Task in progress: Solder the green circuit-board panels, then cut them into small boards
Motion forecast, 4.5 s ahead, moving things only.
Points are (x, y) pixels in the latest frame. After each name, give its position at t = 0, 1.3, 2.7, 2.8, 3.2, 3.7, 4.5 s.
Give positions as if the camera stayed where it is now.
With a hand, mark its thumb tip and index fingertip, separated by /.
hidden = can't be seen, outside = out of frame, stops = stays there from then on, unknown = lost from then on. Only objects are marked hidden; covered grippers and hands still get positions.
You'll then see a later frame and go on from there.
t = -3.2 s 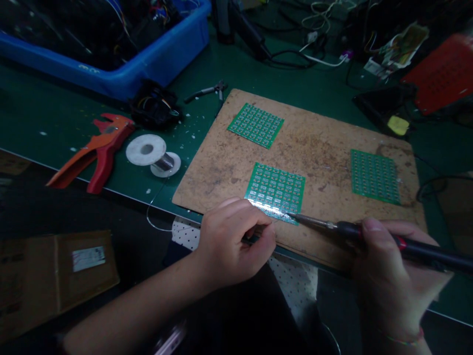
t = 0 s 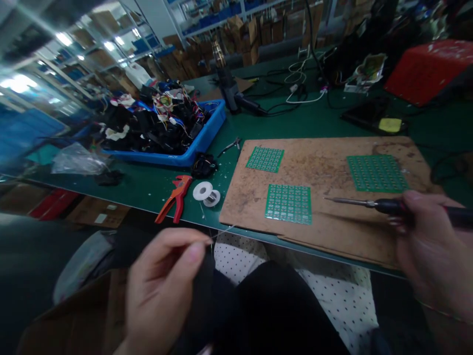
black soldering iron: (410, 209) (382, 218) stops
right hand: (403, 194)/(407, 206) (358, 206)/(368, 215) (362, 204)/(372, 216) (362, 204)/(371, 215) (358, 205)/(369, 215) (358, 206)/(369, 216) (365, 204)/(375, 216)

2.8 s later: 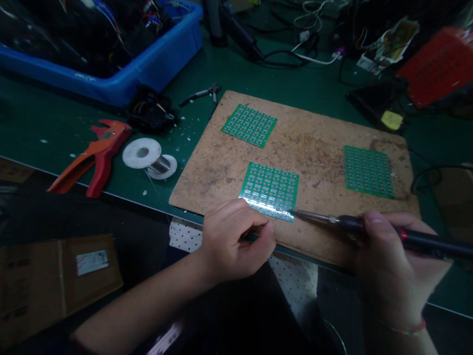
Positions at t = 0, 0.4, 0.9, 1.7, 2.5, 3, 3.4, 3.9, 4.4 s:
thin solder wire: (275, 217) (277, 218) (278, 218) (280, 216) (282, 217) stops
left hand: (267, 226)/(266, 235) (268, 226)/(265, 235) (269, 226)/(266, 234) (272, 225)/(268, 234) (273, 225)/(270, 234) (273, 224)/(271, 234) (274, 223)/(272, 233) stops

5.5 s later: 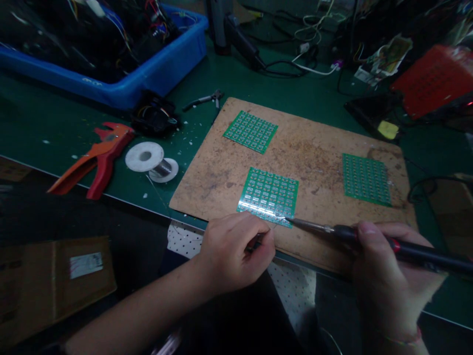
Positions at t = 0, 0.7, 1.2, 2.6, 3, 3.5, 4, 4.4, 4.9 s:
left hand: (266, 236)/(264, 243) (267, 235)/(266, 243) (269, 236)/(268, 244) (270, 233)/(268, 241) (271, 233)/(269, 241) (272, 234)/(268, 241) (272, 234)/(270, 241) (273, 233)/(270, 241) (269, 227)/(272, 227)

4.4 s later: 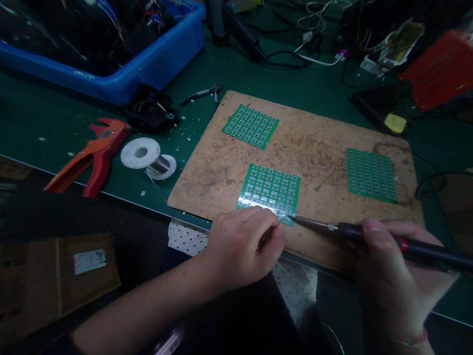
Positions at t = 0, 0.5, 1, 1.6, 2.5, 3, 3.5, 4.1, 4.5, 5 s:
left hand: (274, 231)/(271, 239) (270, 226)/(273, 226) (271, 231)/(270, 239) (274, 231)/(274, 238) (275, 232)/(274, 238) (275, 232)/(275, 238) (276, 231)/(277, 236) stops

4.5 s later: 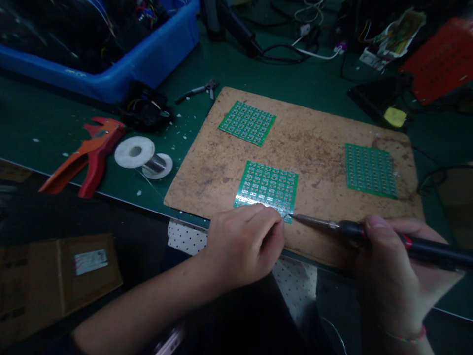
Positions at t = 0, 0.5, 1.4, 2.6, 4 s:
black soldering iron: (387, 239) (386, 238) (395, 237) (427, 226) (415, 210)
thin solder wire: (285, 218) (287, 217) (239, 208) (230, 194) (112, 202)
left hand: (276, 228)/(275, 233) (278, 227)/(277, 231) (229, 212)/(231, 214) (223, 205)/(225, 200) (136, 219)/(130, 191)
right hand: (368, 216)/(371, 232) (367, 217)/(371, 231) (381, 215)/(386, 232) (422, 198)/(403, 216) (434, 197)/(421, 183)

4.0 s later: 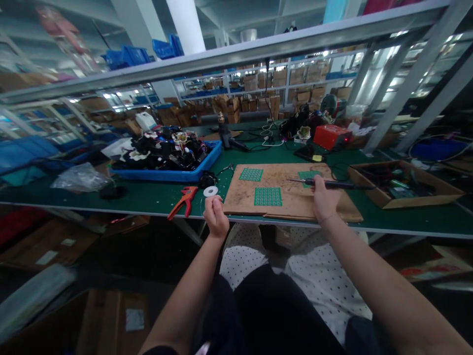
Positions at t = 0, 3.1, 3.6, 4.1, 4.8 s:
thin solder wire: (218, 197) (206, 97) (208, 147) (210, 193) (257, 180)
left hand: (226, 201)/(221, 195) (210, 105)/(220, 106) unknown

